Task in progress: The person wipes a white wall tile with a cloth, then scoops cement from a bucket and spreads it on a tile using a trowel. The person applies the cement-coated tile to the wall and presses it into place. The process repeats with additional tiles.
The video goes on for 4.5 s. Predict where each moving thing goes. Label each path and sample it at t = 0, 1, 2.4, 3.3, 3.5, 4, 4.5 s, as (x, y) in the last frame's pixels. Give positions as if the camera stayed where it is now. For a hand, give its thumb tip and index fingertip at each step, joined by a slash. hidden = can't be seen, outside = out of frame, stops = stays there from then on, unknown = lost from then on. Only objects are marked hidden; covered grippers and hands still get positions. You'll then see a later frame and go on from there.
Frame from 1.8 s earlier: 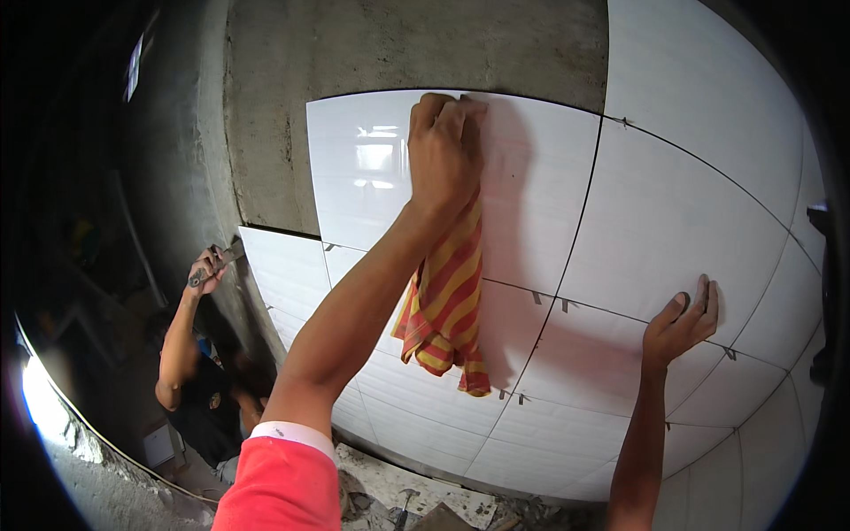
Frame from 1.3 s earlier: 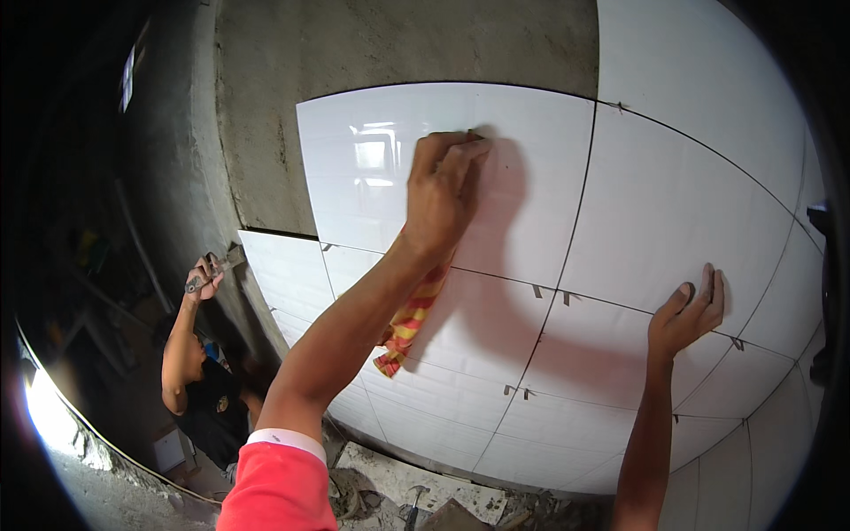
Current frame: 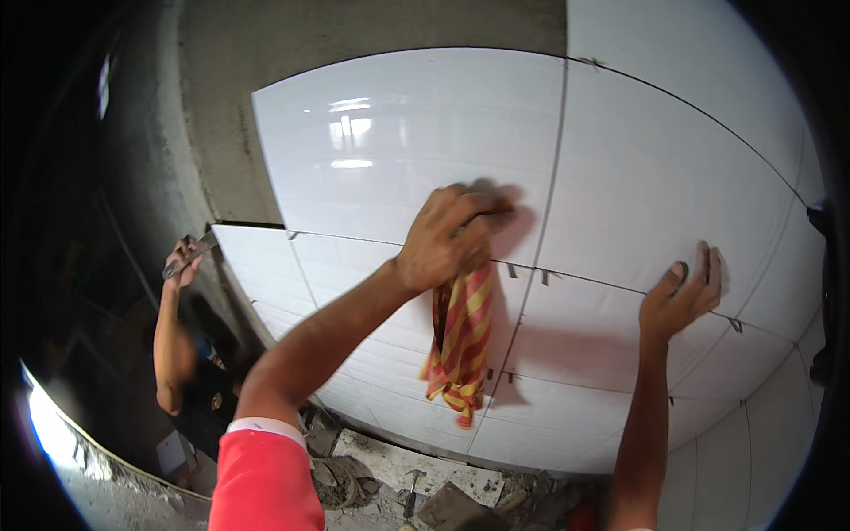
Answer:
red and yellow striped cloth: (461, 332) (394, 313) (385, 314) (389, 301) (386, 310) (380, 298) (373, 342)
left hand: (486, 227)/(502, 216) (369, 170)/(377, 162) (384, 148)/(388, 140) (366, 142)/(369, 130) (367, 145)/(369, 141) (364, 141)/(367, 133) (413, 164)/(416, 154)

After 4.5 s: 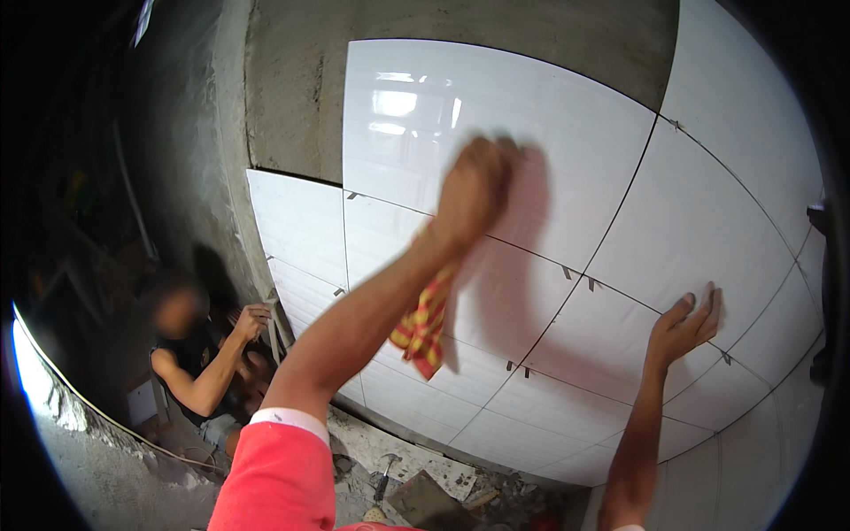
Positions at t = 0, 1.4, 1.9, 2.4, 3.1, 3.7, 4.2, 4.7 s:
red and yellow striped cloth: (425, 319) (567, 156) (484, 146) (483, 183) (437, 266) (504, 323) (561, 350) (554, 384)
left hand: (499, 158)/(505, 151) (360, 290)/(363, 289) (340, 316)/(346, 319) (339, 337)/(345, 340) (366, 425)/(369, 427) (343, 430)/(344, 434) (344, 428)/(348, 433) (345, 451)/(348, 454)
right hand: (693, 295)/(712, 280) (569, 109)/(595, 83) (483, 131)/(477, 92) (493, 166)/(471, 128) (423, 265)/(413, 244) (506, 327)/(542, 315) (572, 360)/(566, 326) (560, 373)/(545, 348)

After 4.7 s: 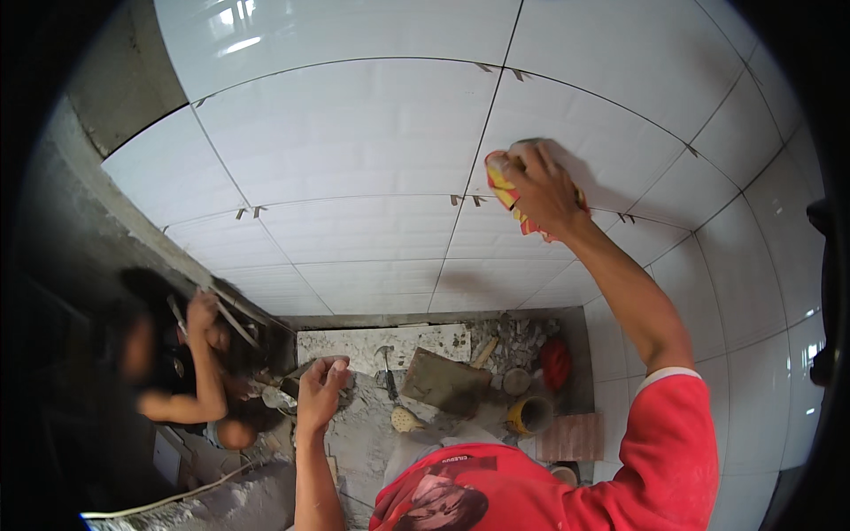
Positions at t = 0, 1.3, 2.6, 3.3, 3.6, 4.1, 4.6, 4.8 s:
red and yellow striped cloth: (513, 190) (501, 194) (551, 289) (538, 439) (477, 446) (302, 428) (153, 345) hidden
left hand: (342, 361)/(346, 361) (352, 398)/(357, 397) (403, 439)/(401, 441) (407, 468)/(403, 469) (407, 453)/(404, 447) (347, 470)/(344, 460) (328, 456)/(329, 453) (347, 460)/(345, 460)
right hand: (513, 177)/(488, 155) (498, 173)/(477, 158) (545, 262)/(552, 244) (535, 399)/(542, 394) (496, 398)/(498, 387) (304, 417)/(312, 398) (334, 431)/(331, 423) (456, 434)/(456, 433)

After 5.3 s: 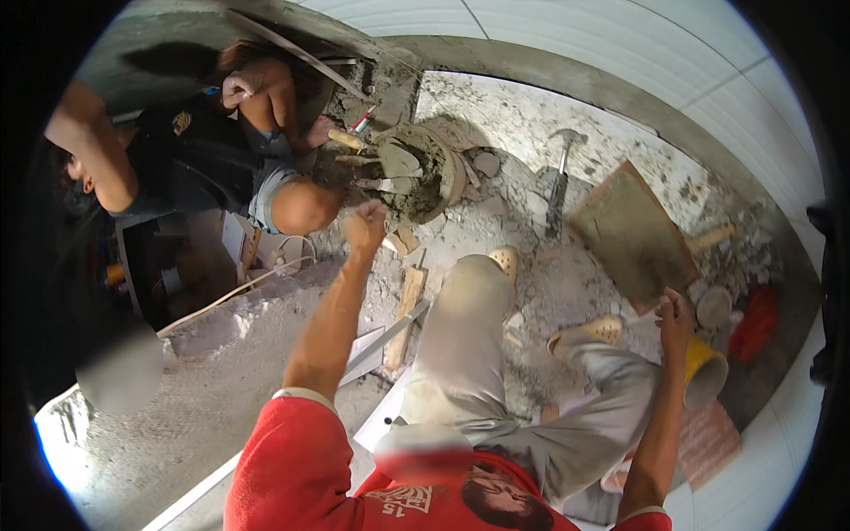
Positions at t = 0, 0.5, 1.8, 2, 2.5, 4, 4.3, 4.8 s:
cement-coated trowel with dark handle: (379, 159) (379, 159) (354, 172) (348, 197) (355, 236) hidden (347, 253) (347, 253)
pointed trowel with light wooden handle: (385, 154) (385, 154) (385, 154) (385, 154) (385, 154) (372, 152) (471, 180) (452, 159)
left hand: (383, 207)/(377, 203) (348, 157)/(355, 148) (362, 182)/(351, 172) (367, 211)/(347, 202) (376, 252)/(365, 248) (328, 111)/(323, 115) (448, 193)/(430, 180) (362, 187)/(365, 163)
right hand: (666, 299)/(666, 292) (661, 267)/(665, 256) (597, 263)/(595, 246) (588, 258)/(584, 242) (598, 260)/(594, 246) (580, 251)/(582, 234) (458, 163)/(454, 186) (484, 192)/(488, 176)

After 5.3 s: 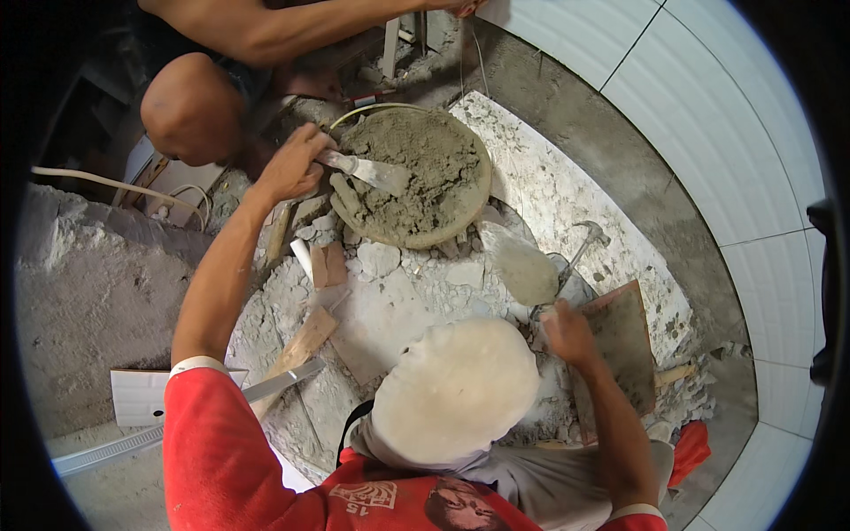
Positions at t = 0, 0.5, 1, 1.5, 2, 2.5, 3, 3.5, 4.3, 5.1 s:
pointed trowel with light wooden handle: (526, 272) (480, 215) (531, 173) (460, 129) (455, 161) (433, 186) (431, 177) (448, 167) (444, 182) (408, 97)
small metal scraper: (365, 170) (268, 256) (264, 247) (260, 241) stops
bucket of cement: (412, 177) (412, 177) (412, 177) (399, 172) (388, 169) (384, 167) (386, 169) (386, 162) (396, 176) (397, 175)
left hand: (309, 163)/(333, 144) (269, 268)/(264, 257) (270, 252)/(253, 258) (346, 209)/(353, 202) (353, 212)/(350, 204) (354, 215)/(348, 206) (354, 213)/(347, 205) (345, 194)/(347, 181) (344, 207)/(338, 193) (345, 207)/(343, 193)
right hand: (542, 316)/(553, 304) (515, 254)/(502, 276) (567, 224)/(582, 212) (489, 153)/(513, 152) (481, 177)/(506, 179) (448, 201)/(477, 205) (438, 185)/(469, 185) (450, 151)/(459, 149) (445, 187)/(469, 196) (421, 42)/(438, 63)

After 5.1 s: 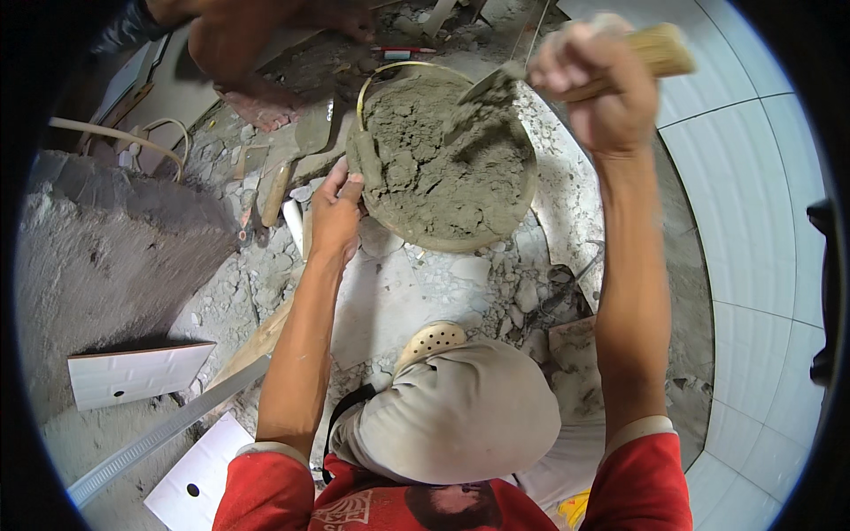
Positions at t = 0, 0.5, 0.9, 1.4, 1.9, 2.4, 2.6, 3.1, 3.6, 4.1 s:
pointed trowel with light wooden handle: (511, 82) (579, 195) (517, 156) (488, 178) (495, 189) (600, 169) (589, 187) (559, 250) (528, 254) (514, 234)
bucket of cement: (445, 159) (442, 160) (440, 158) (439, 158) (438, 156) (477, 176) (481, 181) (505, 195) (503, 198) (480, 176)
left hand: (360, 175)/(357, 157) (356, 176)/(344, 157) (356, 175)/(344, 160) (362, 174)/(355, 153) (358, 91)/(364, 111) (421, 128)/(390, 137) (429, 139)/(397, 146) (437, 170)/(426, 159) (431, 163)/(432, 161) (396, 137)/(405, 155)
right hand: (577, 37)/(580, 67) (692, 202)/(685, 223) (596, 100)/(597, 120) (481, 153)/(496, 168) (510, 195)/(512, 192) (658, 208)/(666, 210) (631, 227)/(639, 221) (582, 263)/(593, 279) (538, 270)/(548, 279) (525, 245)/(539, 273)

